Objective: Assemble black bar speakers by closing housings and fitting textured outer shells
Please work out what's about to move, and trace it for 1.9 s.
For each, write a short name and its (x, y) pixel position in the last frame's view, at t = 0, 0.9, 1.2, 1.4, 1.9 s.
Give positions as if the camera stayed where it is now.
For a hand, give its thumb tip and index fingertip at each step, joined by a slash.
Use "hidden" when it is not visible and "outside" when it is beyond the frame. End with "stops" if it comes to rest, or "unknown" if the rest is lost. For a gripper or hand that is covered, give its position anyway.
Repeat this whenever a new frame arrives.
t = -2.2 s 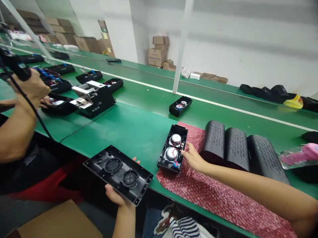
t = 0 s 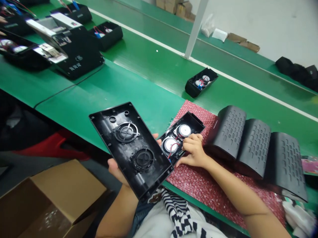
black curved speaker cover shell: (131, 149) (131, 148) (130, 137) (132, 139) (138, 144)
black speaker housing with two drivers: (180, 138) (177, 139) stops
left hand: (109, 158)/(146, 132) (110, 159)/(145, 132) (113, 154)/(140, 133) unknown
right hand: (174, 168)/(187, 153) (170, 168)/(181, 153) (168, 171)/(180, 153) (166, 168)/(177, 152) (168, 167)/(178, 151)

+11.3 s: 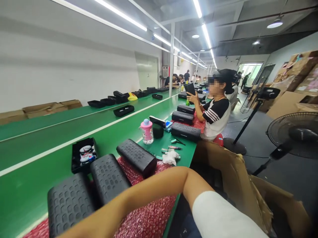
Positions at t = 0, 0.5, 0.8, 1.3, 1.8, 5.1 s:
black textured bar speaker: (71, 205) (71, 205) (71, 205) (71, 205) (71, 205) outside

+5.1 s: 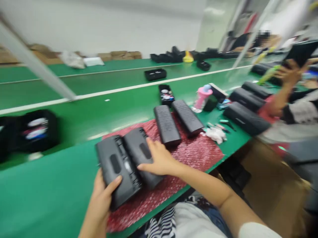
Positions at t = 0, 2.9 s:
right hand: (137, 169)/(146, 139) (145, 159)/(143, 143)

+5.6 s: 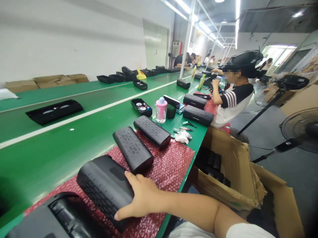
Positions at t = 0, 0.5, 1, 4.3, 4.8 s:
black textured bar speaker: (107, 188) (107, 188) (107, 189) (117, 180) (117, 180)
right hand: (112, 228)/(127, 171) (112, 234)/(127, 174) (119, 231)/(128, 179) (197, 135)/(187, 113) (200, 117)/(198, 111)

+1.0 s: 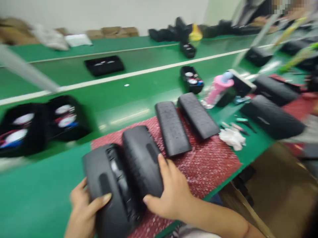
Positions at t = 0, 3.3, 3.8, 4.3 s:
black textured bar speaker: (144, 161) (154, 157) stops
right hand: (147, 200)/(161, 155) (279, 154)/(280, 112) (284, 121)/(284, 111) (206, 172)/(202, 173)

